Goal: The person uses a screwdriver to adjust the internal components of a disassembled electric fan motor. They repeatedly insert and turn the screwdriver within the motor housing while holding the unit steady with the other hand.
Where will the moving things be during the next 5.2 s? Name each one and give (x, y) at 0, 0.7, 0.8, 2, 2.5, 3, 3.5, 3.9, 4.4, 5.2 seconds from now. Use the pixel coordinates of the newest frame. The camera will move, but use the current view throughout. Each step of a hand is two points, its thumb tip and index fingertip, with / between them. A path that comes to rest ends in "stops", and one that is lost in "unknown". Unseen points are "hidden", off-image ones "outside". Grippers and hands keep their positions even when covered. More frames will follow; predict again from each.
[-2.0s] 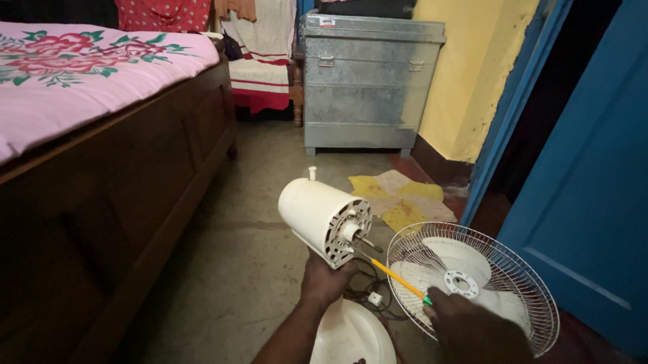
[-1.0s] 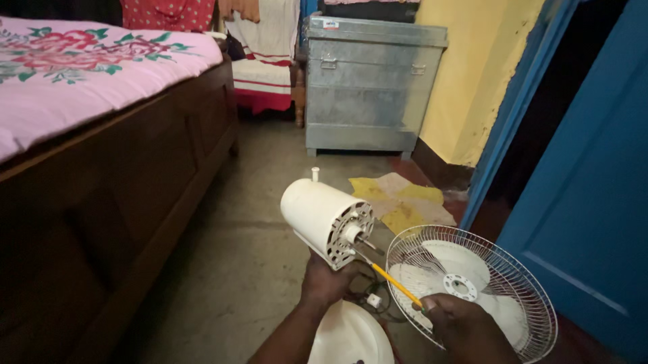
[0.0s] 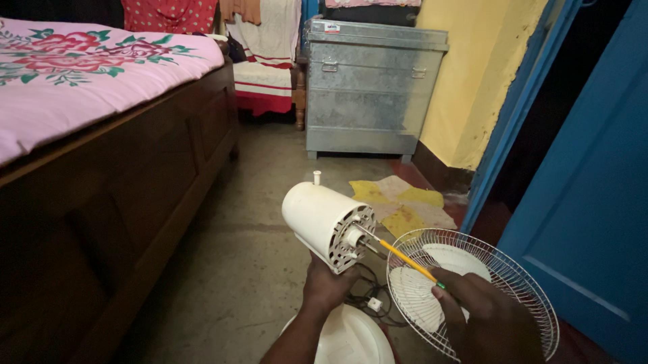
yellow screwdriver with green handle: (416, 267) (412, 266) (413, 267) (420, 274) (447, 350) outside stops
left hand: (355, 269)/(329, 240) (356, 270)/(332, 242) (356, 271)/(333, 244) (359, 269)/(330, 239) (356, 275)/(346, 248) (345, 278)/(343, 251) (346, 277)/(345, 245) (344, 280)/(345, 249) (342, 285)/(345, 258) (344, 287)/(345, 258)
right hand: (436, 291)/(435, 270) (441, 289)/(447, 282) (440, 280)/(445, 288) (439, 282)/(442, 301) (449, 362)/outside outside unknown

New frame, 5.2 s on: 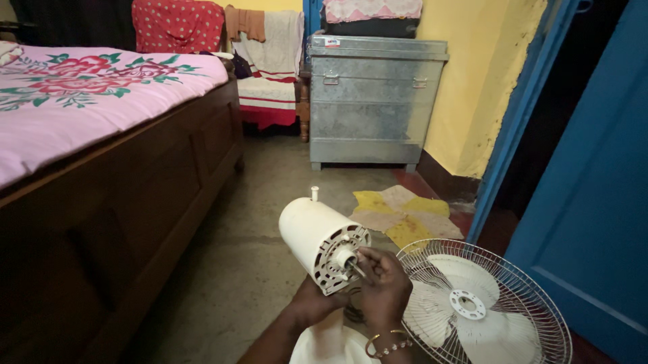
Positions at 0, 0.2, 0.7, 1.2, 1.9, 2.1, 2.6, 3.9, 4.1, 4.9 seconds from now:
left hand: (346, 300)/(347, 270) (347, 300)/(348, 265) (349, 300)/(346, 265) (352, 300)/(350, 265) (347, 289)/(340, 267) (347, 290)/(340, 266) (349, 291)/(342, 265) (348, 290)/(339, 261) (346, 289)/(334, 262) (352, 286)/(338, 259)
right hand: (360, 257)/(362, 251) (363, 263)/(363, 252) (367, 272)/(366, 250) (364, 261)/(365, 252) (363, 262)/(365, 252) (362, 261)/(364, 253) (362, 260)/(367, 253) (366, 263)/(370, 252) (386, 304)/(396, 297) outside

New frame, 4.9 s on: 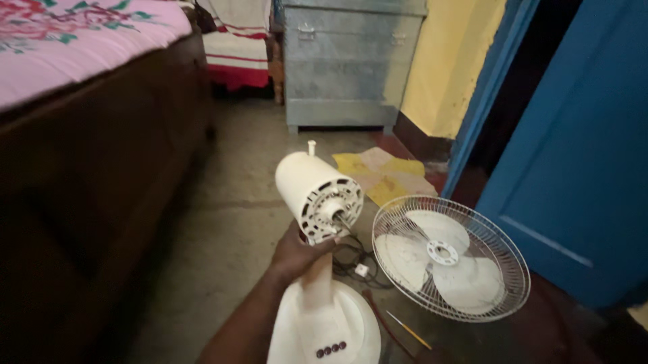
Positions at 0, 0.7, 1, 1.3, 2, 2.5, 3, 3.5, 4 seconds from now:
left hand: (338, 240)/(323, 217) (332, 232)/(316, 222) (329, 230)/(316, 224) (329, 229)/(319, 222) (334, 226)/(319, 222) (337, 230)/(320, 220) (332, 226)/(318, 222) (331, 231)/(318, 219) (334, 226)/(318, 221)
right hand: (414, 351)/(418, 348) (327, 231)/(332, 223) (327, 224)/(330, 218) stops

